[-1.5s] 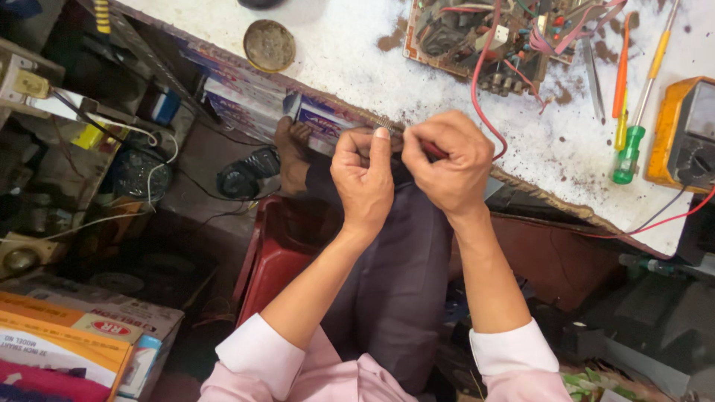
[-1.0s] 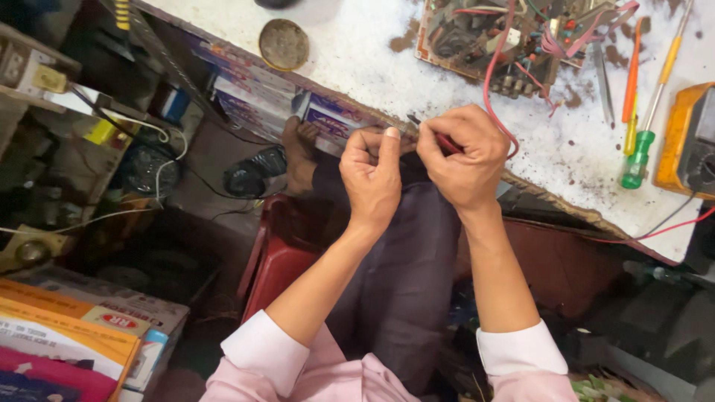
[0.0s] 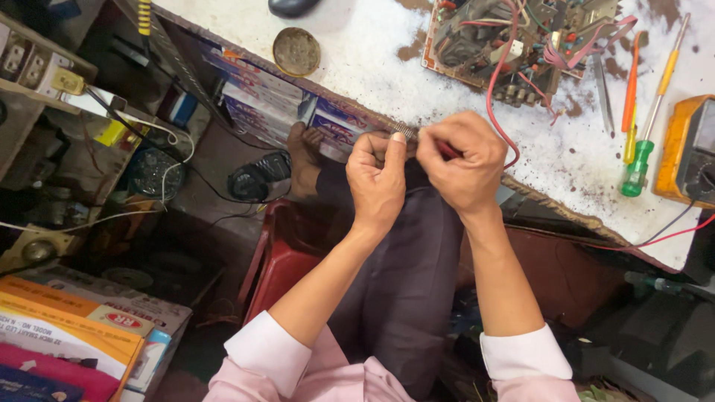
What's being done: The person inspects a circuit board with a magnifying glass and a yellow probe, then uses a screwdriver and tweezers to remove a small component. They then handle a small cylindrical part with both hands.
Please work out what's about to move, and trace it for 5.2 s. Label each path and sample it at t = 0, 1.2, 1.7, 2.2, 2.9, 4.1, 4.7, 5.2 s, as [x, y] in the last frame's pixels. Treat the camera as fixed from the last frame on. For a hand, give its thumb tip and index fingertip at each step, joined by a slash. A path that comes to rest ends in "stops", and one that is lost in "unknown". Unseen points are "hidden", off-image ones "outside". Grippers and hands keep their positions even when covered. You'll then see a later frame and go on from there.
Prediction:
red-handled scraper blade: [441, 146] [436, 143] [433, 143] [436, 138] [448, 147] [458, 136] [444, 143] [446, 142]
right hand: [425, 132]/[429, 131] [420, 128]/[425, 128] [417, 129]/[421, 127] [420, 126]/[425, 125] [429, 136]/[433, 135] [446, 131]/[451, 119] [424, 136]/[427, 130] [424, 132]/[428, 133]

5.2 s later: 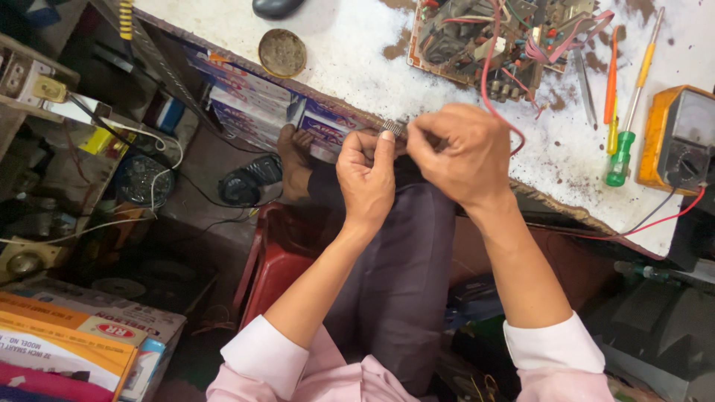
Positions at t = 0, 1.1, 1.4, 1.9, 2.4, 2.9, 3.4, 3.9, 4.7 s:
red-handled scraper blade: [433, 140] [430, 125] [429, 136] [428, 135] [428, 125] [433, 131] [433, 139] stops

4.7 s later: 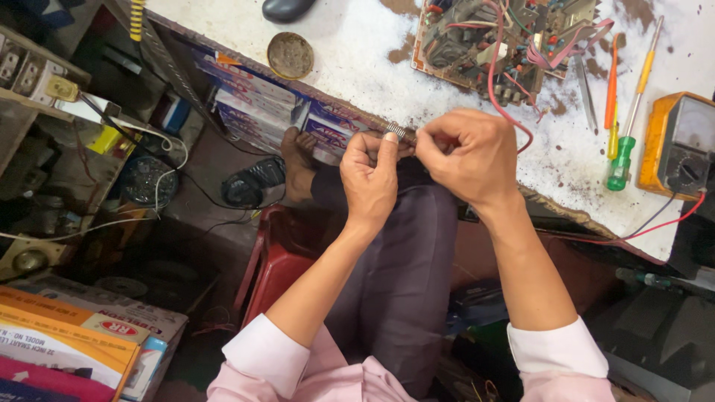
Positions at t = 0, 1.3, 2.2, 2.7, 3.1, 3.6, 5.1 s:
red-handled scraper blade: [439, 143] [434, 127] [439, 122] [468, 162] [460, 161] [452, 156] [442, 141]
left hand: [391, 134]/[390, 148] [392, 135]/[391, 147] [391, 133]/[391, 145] [392, 146]/[392, 137] [390, 140]/[391, 133] [388, 137]/[382, 137] [394, 139]/[389, 144]
right hand: [419, 134]/[426, 136] [412, 124]/[417, 128] [421, 114]/[424, 116] [449, 147]/[452, 149] [442, 143]/[443, 147] [434, 142]/[436, 137] [424, 131]/[427, 131]

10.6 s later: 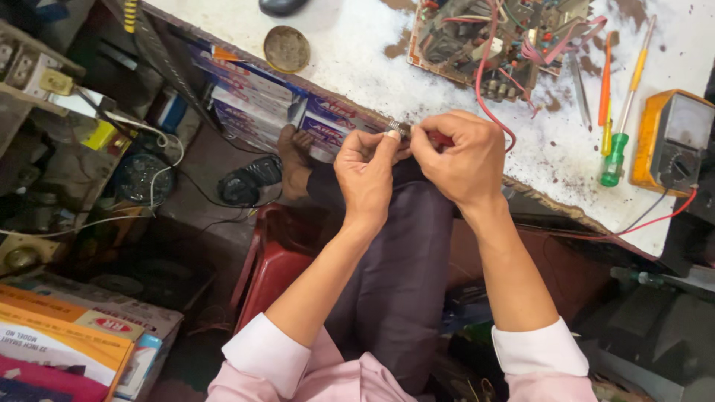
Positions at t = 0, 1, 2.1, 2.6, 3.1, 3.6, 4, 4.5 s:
small multi-pin IC chip: [397, 130] [397, 130] [395, 130] [397, 129] [397, 131] [395, 130] [401, 151] [398, 171]
red-handled scraper blade: [436, 138] [442, 137] [432, 137] [438, 134] [446, 137] [452, 124] [443, 121] [426, 173]
left hand: [391, 133]/[387, 141] [392, 133]/[386, 142] [392, 133]/[386, 140] [392, 133]/[387, 141] [392, 133]/[386, 142] [390, 134]/[385, 137] [391, 159]/[389, 151] [390, 183]/[390, 183]
right hand: [419, 125]/[422, 126] [424, 129]/[428, 130] [417, 125]/[420, 125] [422, 123]/[425, 123] [424, 130]/[428, 131] [437, 111]/[439, 113] [446, 119]/[426, 122] [413, 165]/[409, 169]

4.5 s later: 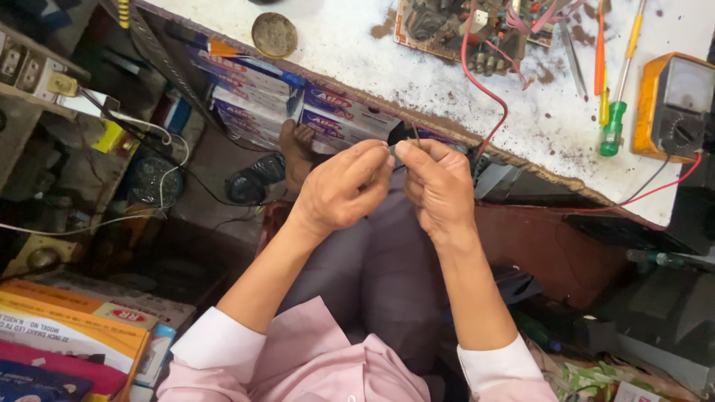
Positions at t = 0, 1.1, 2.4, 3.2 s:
small multi-pin IC chip: [393, 152] [362, 162] [345, 141] [408, 180]
red-handled scraper blade: [422, 154] [393, 160] [335, 14] [335, 14]
left hand: [385, 164]/[383, 162] [359, 160]/[359, 163] [332, 140]/[341, 135] [398, 189]/[404, 170]
right hand: [409, 146]/[405, 151] [370, 155]/[369, 160] [366, 127]/[358, 121] [410, 191]/[411, 166]

